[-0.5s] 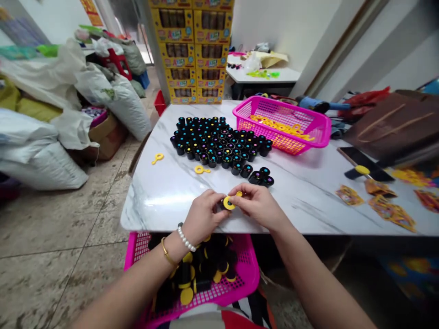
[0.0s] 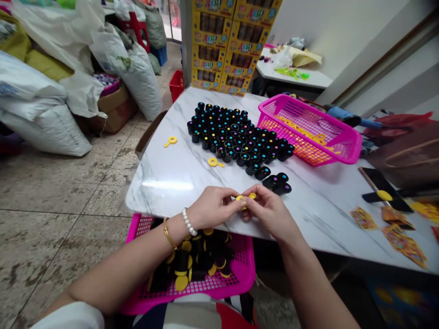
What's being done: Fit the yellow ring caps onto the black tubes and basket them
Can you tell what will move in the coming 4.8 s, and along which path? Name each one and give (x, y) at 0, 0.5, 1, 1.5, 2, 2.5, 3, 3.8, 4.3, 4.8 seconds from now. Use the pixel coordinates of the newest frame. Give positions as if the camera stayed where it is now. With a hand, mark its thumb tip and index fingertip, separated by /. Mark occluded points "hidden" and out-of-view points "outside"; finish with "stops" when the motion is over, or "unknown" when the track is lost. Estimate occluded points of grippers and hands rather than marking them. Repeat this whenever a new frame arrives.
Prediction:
black tube with blue bead: (238, 203) (234, 204) (236, 201) (221, 259) hidden hidden hidden hidden hidden hidden
yellow ring cap: (241, 198) (243, 202) (242, 199) (224, 252) hidden hidden hidden hidden hidden hidden
yellow ring cap: (213, 162) (213, 162) (213, 162) (213, 161) (256, 208) (295, 197) (263, 214) (238, 201) stops
black tube with purple bead: (283, 189) (283, 189) (283, 189) (283, 189) (283, 189) (283, 189) (230, 203) (232, 202) (237, 206) (233, 202)
left hand: (245, 202)/(245, 207) (247, 212)/(245, 197) (247, 211)/(242, 208) (211, 169)/(213, 160) (258, 214)/(256, 213) (274, 205)/(272, 191) (240, 211)/(238, 203) (240, 210)/(233, 202) (240, 196)/(237, 207) (235, 209)/(241, 205)
right hand: (241, 196)/(245, 197) (255, 199)/(253, 195) (241, 197)/(244, 194) (218, 266)/(223, 249) (267, 211)/(264, 206) (309, 198)/(312, 201) (269, 210)/(266, 209) (238, 193)/(243, 199) stops

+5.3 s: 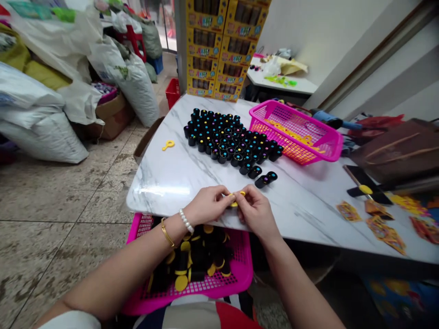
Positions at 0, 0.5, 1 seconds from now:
left hand: (238, 197)/(233, 203) (240, 212)/(237, 201) (238, 212)/(240, 209)
right hand: (236, 191)/(241, 199) (247, 192)/(237, 196) (251, 200)/(240, 194)

